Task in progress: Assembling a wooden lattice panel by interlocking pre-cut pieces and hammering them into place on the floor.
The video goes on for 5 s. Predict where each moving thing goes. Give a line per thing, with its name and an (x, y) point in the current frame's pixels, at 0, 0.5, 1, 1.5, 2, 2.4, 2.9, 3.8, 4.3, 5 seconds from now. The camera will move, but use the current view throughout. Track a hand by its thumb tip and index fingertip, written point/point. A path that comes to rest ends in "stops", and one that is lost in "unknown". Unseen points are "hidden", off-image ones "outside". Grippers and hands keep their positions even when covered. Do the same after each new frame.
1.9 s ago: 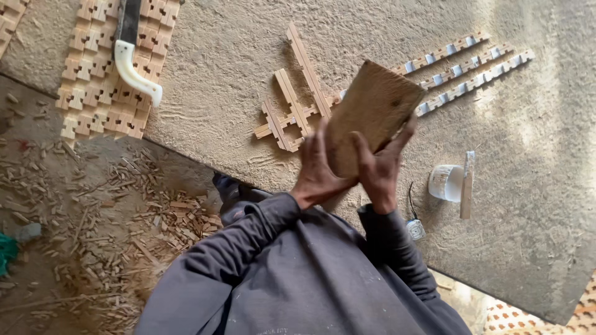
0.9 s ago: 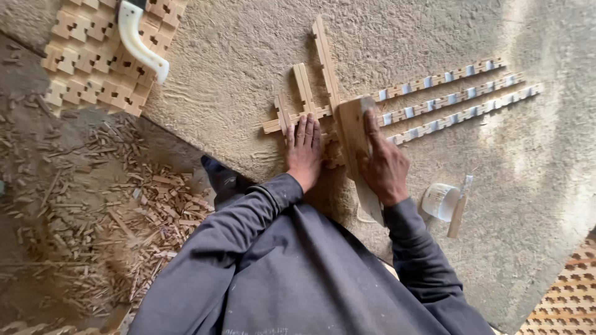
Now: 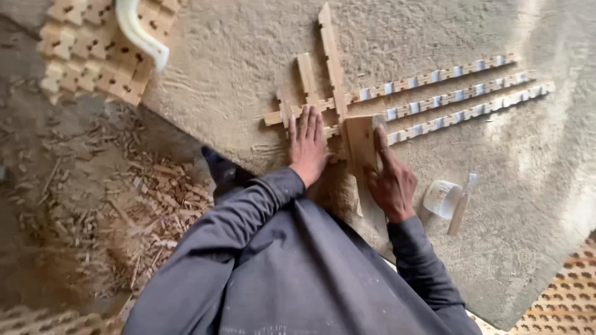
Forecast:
rectangular wooden block: (366, 169) (374, 170) (375, 169) (366, 161) (362, 160) (385, 149) (384, 135) (356, 124) (413, 190) (352, 202)
partly assembled wooden lattice: (400, 112) (400, 112) (400, 112) (400, 112) (400, 112) (400, 112) (400, 112) (401, 113) (397, 122) (354, 117)
left hand: (333, 155)/(320, 115) (334, 157)/(321, 117) (333, 156)/(321, 117) (334, 156)/(322, 117) (330, 144)/(321, 118) (333, 158)/(321, 118) (331, 157)/(320, 116) (311, 141)/(318, 112) (299, 155)/(279, 111) (255, 136)/(227, 90)
right hand: (370, 168)/(381, 130) (371, 173)/(378, 139) (372, 170)/(391, 140) (350, 160)/(358, 130) (360, 151)/(369, 119) (383, 142)/(405, 105) (376, 128)/(398, 89) (358, 116)/(363, 83) (414, 172)/(467, 139) (347, 187)/(375, 149)

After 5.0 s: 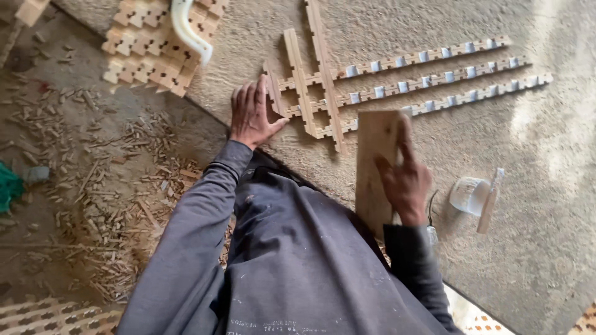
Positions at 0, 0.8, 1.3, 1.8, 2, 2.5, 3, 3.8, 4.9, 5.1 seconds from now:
rectangular wooden block: (381, 172) (317, 123) (302, 140) (323, 146) (378, 161) (395, 183) (391, 178) (391, 170) stops
partly assembled wooden lattice: (382, 91) (352, 73) (352, 80) (359, 84) (361, 85) (380, 80) stops
notched wooden strip: hidden hidden hidden hidden hidden hidden hidden (283, 52) (334, 57) (334, 57)
left hand: (285, 122)/(262, 76) (278, 109)/(260, 76) (259, 101)/(263, 84) (251, 104)/(260, 84) (249, 98)/(260, 82) (236, 85)/(239, 69) (128, 26)/(107, 3) outside (297, 103)/(298, 75) (305, 88)/(323, 72)
right hand: (376, 159)/(403, 119) (309, 111)/(313, 67) (289, 131)/(282, 91) (302, 133)/(315, 96) (374, 133)/(423, 109) (426, 169)/(438, 182) (413, 167)/(425, 178) (407, 137)/(438, 117) (375, 137)/(396, 132) (387, 161)/(427, 182)

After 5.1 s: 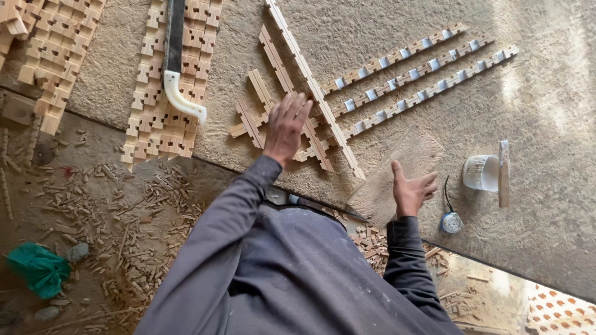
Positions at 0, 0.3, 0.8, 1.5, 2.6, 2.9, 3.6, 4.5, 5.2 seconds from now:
rectangular wooden block: (396, 177) (402, 173) (441, 204) (450, 191) (353, 140) (347, 126) (342, 97) (289, 107) (292, 112)
notched wooden strip: (315, 88) (316, 87) (319, 92) (324, 98) (322, 81) stops
notched wooden strip: hidden hidden hidden hidden hidden hidden hidden (138, 65) (128, 17)
left hand: (296, 120)/(309, 102) (306, 97)/(331, 87) (305, 88)/(327, 91) (321, 115)/(327, 96) (323, 129)/(320, 99) (319, 128)/(302, 100) (318, 130)/(300, 101) (148, 115)/(124, 100) (108, 101)/(108, 99)
right hand: (391, 164)/(435, 173) (379, 161)/(433, 170) (435, 200)/(454, 193) (455, 194)/(457, 166) (361, 161)/(364, 131) (358, 145)/(361, 112) (355, 110)/(354, 74) (299, 96)/(307, 79) (362, 106)/(374, 90)

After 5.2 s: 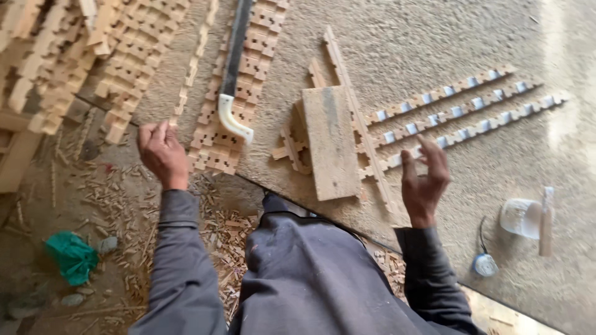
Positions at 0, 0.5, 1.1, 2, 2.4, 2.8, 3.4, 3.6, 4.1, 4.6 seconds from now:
rectangular wooden block: (331, 142) (331, 142) (331, 142) (331, 142) (331, 142) (331, 142) (331, 142) (327, 139) (414, 150) (408, 142)
notched wooden strip: (197, 54) (365, 151) (411, 126) (413, 119) (410, 112) (408, 117) (382, 97) stops
left hand: (170, 125)/(171, 123) (300, 99)/(300, 94) (368, 135)/(371, 109) (377, 140)/(381, 113) (376, 139)/(379, 102) (378, 139)/(381, 114) (381, 133)/(370, 90) (350, 128)/(325, 88) (430, 149)/(382, 95) (365, 167)/(346, 129)
right hand: (404, 150)/(417, 136) (439, 253)/(437, 224) (416, 203)/(422, 191) (416, 210)/(420, 198) (408, 187)/(412, 173) (404, 184)/(406, 172) (434, 193)/(438, 176) (484, 208)/(490, 195) (411, 180)/(446, 141) (419, 163)/(427, 133)

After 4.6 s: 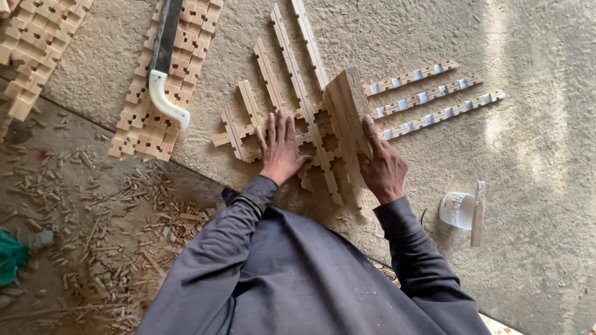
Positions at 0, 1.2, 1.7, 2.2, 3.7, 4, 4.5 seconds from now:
rectangular wooden block: (350, 130) (333, 134) (283, 131) stops
reddish notched wooden strip: hidden hidden (137, 56) (118, 30) (358, 119) (356, 118) (352, 114)
left hand: (310, 156)/(290, 115) (310, 175)/(292, 119) (155, 128)/(133, 109) (69, 135)/(77, 134) (296, 110)/(295, 81) (300, 119)/(299, 93) (301, 120)/(288, 89)
right hand: (361, 153)/(368, 121) (338, 146)/(360, 116) (295, 136)/(308, 115) (294, 149)/(305, 135) (364, 172)/(366, 158) (364, 174)/(365, 159) (358, 168)/(359, 154)

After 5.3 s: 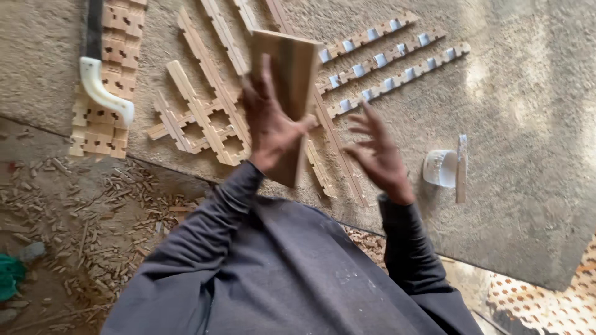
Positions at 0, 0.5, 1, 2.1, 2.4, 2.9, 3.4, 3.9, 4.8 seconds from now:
rectangular wooden block: (282, 102) (343, 98) (316, 95) (320, 117) (272, 126) (216, 113) (227, 119) stops
pale notched wooden strip: hidden hidden hidden hidden (90, 25) (65, 3) outside (297, 164) (348, 91)
left hand: (312, 111)/(259, 55) (296, 123)/(268, 83) (294, 126)/(268, 87) (125, 115)/(72, 94) (91, 130)/(75, 121) (53, 133)/(46, 132) outside (158, 78)/(162, 80) (325, 110)/(311, 72)
right hand: (342, 147)/(365, 99) (342, 120)/(360, 71) (328, 111)/(328, 68) (313, 132)/(326, 76) (268, 135)/(292, 76) (217, 113)/(234, 89) (282, 102)/(291, 79) (375, 243)/(379, 198) (370, 153)/(372, 140)

